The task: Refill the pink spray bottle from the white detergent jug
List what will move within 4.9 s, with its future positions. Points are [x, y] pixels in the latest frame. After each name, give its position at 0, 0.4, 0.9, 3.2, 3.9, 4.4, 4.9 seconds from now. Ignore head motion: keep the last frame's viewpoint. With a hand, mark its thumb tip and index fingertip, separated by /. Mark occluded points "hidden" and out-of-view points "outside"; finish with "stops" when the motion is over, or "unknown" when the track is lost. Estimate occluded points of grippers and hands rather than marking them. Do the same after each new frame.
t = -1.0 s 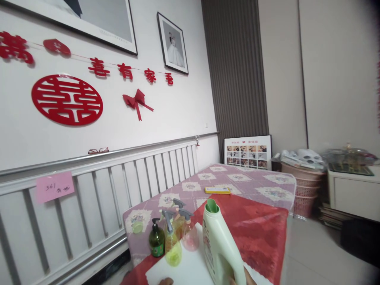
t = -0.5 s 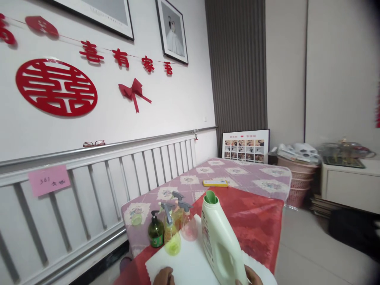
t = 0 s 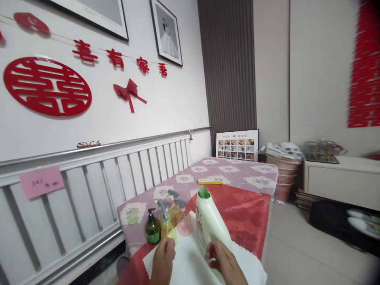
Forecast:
pink spray bottle: [185, 225] [185, 225] [185, 225] [192, 261] outside outside outside
grey and pink spray head with tube: [180, 203] [180, 203] [180, 203] [180, 229] [185, 255] stops
left hand: [173, 237]/[173, 251] [163, 216]/[172, 237] [157, 221]/[168, 232] [187, 236]/[188, 236] outside/[175, 270] outside/[176, 272] unknown
right hand: [214, 240]/[207, 253] [194, 201]/[197, 224] [189, 215]/[196, 233] unknown

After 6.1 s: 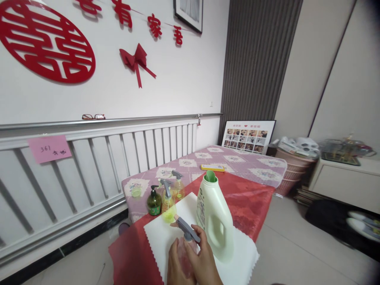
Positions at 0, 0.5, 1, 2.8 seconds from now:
right hand: [186, 239]/[191, 227] [187, 238]/[192, 225] [184, 239]/[188, 235] [184, 239]/[185, 234]

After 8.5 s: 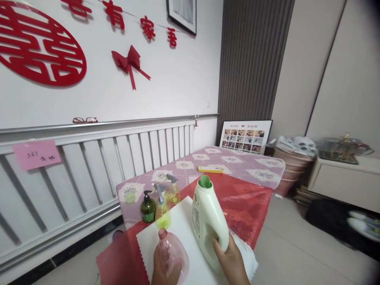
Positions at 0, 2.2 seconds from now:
pink spray bottle: [173, 255] [180, 241]
left hand: [176, 256]/[161, 238] [178, 258]/[169, 229]
right hand: [214, 236]/[216, 232] [209, 212]/[214, 217]

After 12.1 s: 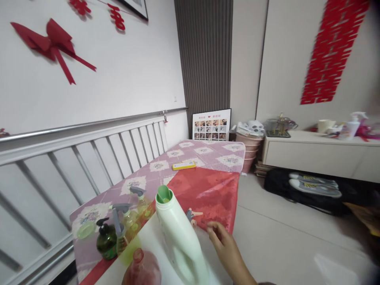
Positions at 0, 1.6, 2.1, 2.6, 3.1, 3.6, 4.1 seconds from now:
grey and pink spray head with tube: [191, 215] [231, 205] [225, 233] [173, 238] [150, 271] [149, 271] [152, 274]
right hand: [208, 228]/[205, 231] [232, 221]/[229, 219] [204, 276]/[204, 245] [145, 284]/[151, 260] outside outside outside

